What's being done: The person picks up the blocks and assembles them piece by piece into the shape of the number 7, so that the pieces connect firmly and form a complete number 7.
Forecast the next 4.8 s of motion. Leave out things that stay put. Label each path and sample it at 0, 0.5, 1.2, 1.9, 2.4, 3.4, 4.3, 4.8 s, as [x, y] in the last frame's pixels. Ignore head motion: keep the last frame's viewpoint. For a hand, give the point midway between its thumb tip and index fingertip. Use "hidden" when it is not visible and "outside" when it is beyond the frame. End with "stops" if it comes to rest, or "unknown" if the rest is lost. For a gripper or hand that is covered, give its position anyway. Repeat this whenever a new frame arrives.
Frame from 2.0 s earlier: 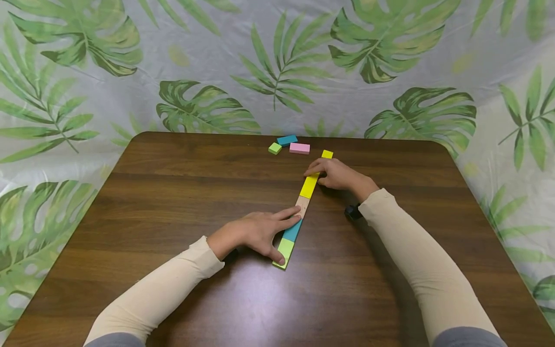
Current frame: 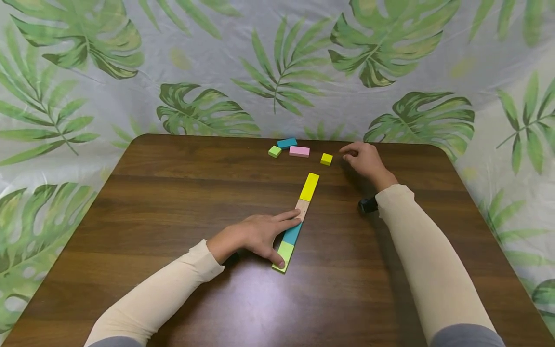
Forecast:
small yellow block: [326, 159] [326, 159] [327, 158] [326, 159] [325, 161] [317, 168] stops
right hand: [345, 155] [336, 156] [332, 157] [332, 157] [331, 160] [323, 165] stops

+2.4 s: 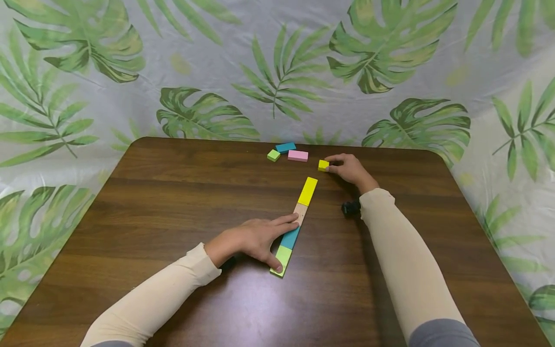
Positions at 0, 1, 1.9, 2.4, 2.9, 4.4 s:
small yellow block: [323, 166] [316, 172] stops
right hand: [329, 164] [322, 169] [320, 170] [320, 171] [319, 172] [321, 167]

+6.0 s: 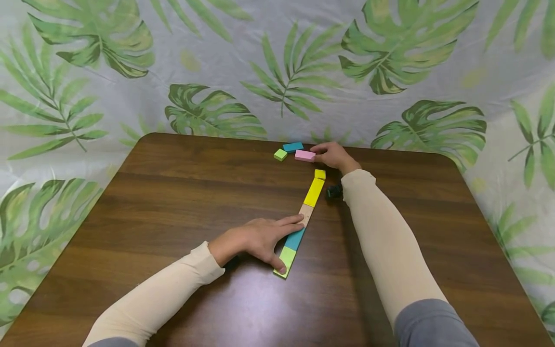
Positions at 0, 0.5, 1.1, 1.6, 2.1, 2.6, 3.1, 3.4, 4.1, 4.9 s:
pink block: [305, 155] [306, 156] [304, 161] [302, 166] [302, 169] stops
right hand: [316, 154] [316, 156] [315, 161] [312, 166] stops

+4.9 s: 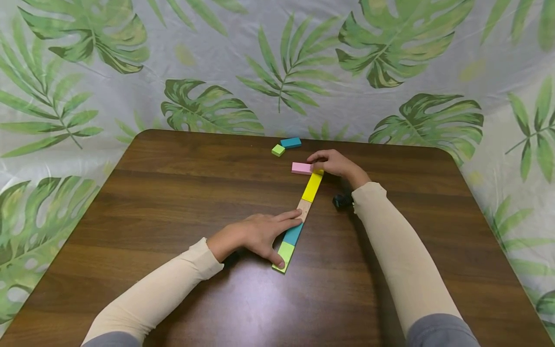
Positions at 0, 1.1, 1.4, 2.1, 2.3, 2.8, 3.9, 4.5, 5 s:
left hand: [299, 241] [299, 238] [292, 225] [257, 205] [254, 202] [253, 203] [265, 163] [272, 149] [283, 149]

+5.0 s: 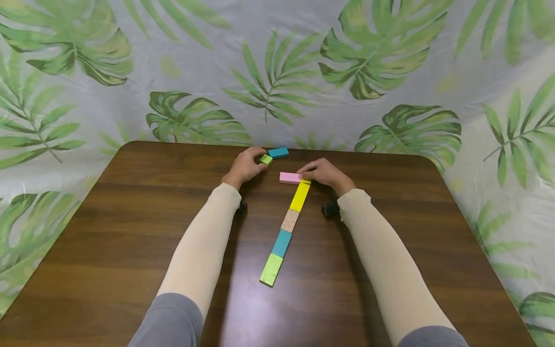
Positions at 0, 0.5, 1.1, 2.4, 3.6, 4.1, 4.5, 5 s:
teal block: [278, 152] [278, 152] [280, 153] [266, 159] [236, 161] stops
left hand: [271, 159] [272, 158] [281, 159] [266, 159] [237, 159] [236, 160] [235, 162] [239, 165]

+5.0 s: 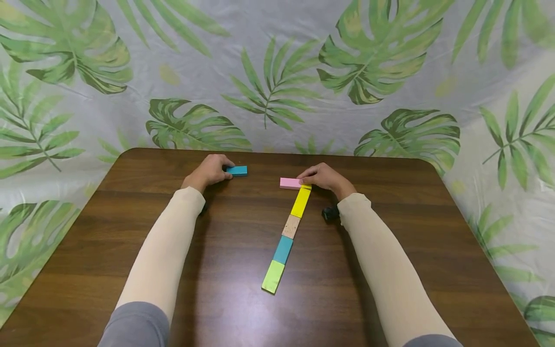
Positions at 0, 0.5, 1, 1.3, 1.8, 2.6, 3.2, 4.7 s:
teal block: [237, 171] [246, 173] [242, 173] [244, 175] [247, 179] [259, 181] [266, 183] [270, 183]
left hand: [238, 171] [247, 173] [242, 173] [244, 175] [247, 180] [258, 183] [264, 183] [269, 183]

